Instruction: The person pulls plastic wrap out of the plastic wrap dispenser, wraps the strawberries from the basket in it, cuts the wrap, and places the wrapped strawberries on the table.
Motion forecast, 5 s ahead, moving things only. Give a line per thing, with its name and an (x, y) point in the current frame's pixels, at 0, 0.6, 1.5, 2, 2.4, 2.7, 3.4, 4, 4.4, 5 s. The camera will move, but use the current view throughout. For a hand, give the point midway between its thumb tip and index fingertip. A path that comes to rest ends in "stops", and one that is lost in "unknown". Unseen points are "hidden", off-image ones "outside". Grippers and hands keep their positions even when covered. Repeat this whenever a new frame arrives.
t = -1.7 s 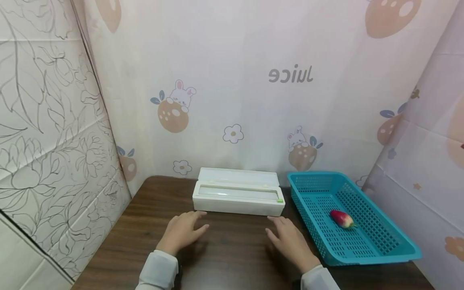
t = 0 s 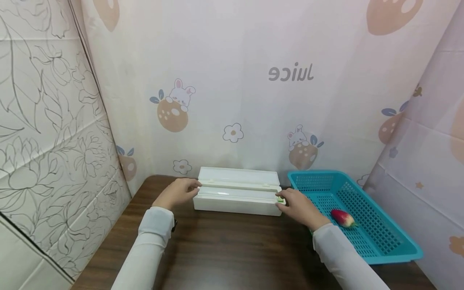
left hand: (206, 189) (214, 191) (214, 196) (213, 194) (213, 194) (213, 191) (214, 193) (214, 193) (213, 191) (212, 184)
right hand: (283, 201) (278, 199) (277, 199) (277, 197) (278, 198) (279, 196) (277, 197) (276, 198) (276, 195) (279, 187)

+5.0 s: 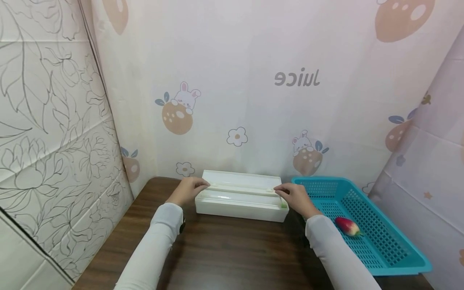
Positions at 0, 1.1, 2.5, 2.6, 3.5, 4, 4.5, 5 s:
clear plastic wrap sheet: (241, 194) (243, 189) (244, 184) (245, 183) (245, 179) (245, 176) (245, 173) (246, 171)
left hand: (215, 187) (215, 180) (214, 166) (215, 165) (214, 157) (214, 153) (214, 148) (214, 143)
right hand: (283, 192) (287, 185) (293, 173) (294, 171) (295, 165) (296, 160) (297, 156) (299, 152)

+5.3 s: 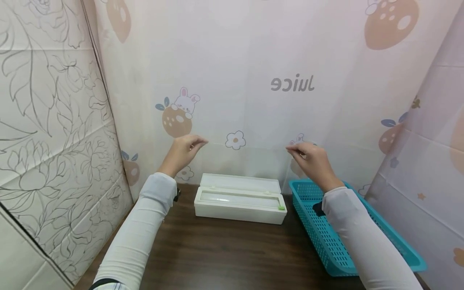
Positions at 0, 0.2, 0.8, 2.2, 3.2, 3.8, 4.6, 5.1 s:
clear plastic wrap sheet: (244, 172) (244, 171) (243, 169) (244, 168) (242, 174) (243, 182) (241, 197) (242, 212)
left hand: (212, 142) (212, 141) (211, 137) (208, 137) (203, 152) (201, 164) (198, 189) (198, 207)
right hand: (296, 151) (297, 149) (298, 144) (300, 143) (302, 157) (305, 172) (307, 199) (302, 215)

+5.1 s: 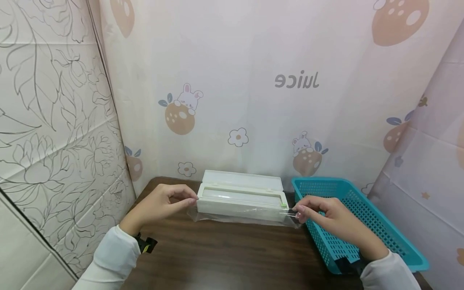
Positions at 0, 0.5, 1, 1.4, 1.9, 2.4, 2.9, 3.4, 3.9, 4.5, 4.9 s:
clear plastic wrap sheet: (245, 209) (245, 222) (242, 233) (240, 240) (239, 243) stops
left hand: (201, 204) (205, 223) (207, 238) (207, 251) (206, 256) (202, 266) (200, 273) (201, 262) (205, 244) (214, 245) (215, 248)
right hand: (305, 213) (300, 235) (289, 257) (284, 270) (283, 280) (284, 285) (286, 289) (284, 280) (285, 266) (295, 249) (311, 233)

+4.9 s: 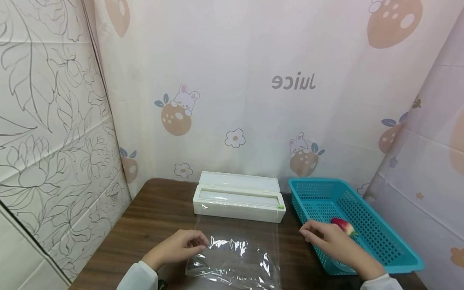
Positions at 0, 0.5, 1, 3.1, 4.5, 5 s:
left hand: (212, 250) (210, 250) (211, 249) (214, 257) (200, 251) (199, 252)
right hand: (309, 234) (323, 215) (328, 202) (346, 223) unknown

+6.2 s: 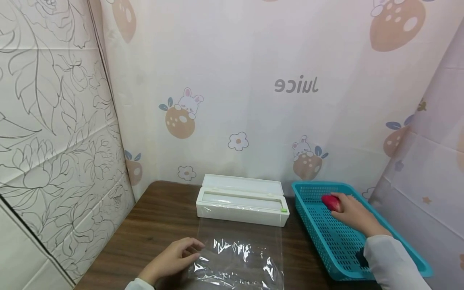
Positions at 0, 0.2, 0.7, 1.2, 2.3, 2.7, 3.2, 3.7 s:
red strawberry: (332, 203) (327, 200) (307, 206) (281, 222) (242, 260) (238, 265) (237, 267) (236, 271)
left hand: (208, 254) (209, 255) (215, 261) (220, 265) (224, 272) (225, 276) (226, 277) (225, 283)
right hand: (339, 205) (334, 203) (313, 208) (287, 224) (247, 264) (242, 269) (241, 271) (243, 273)

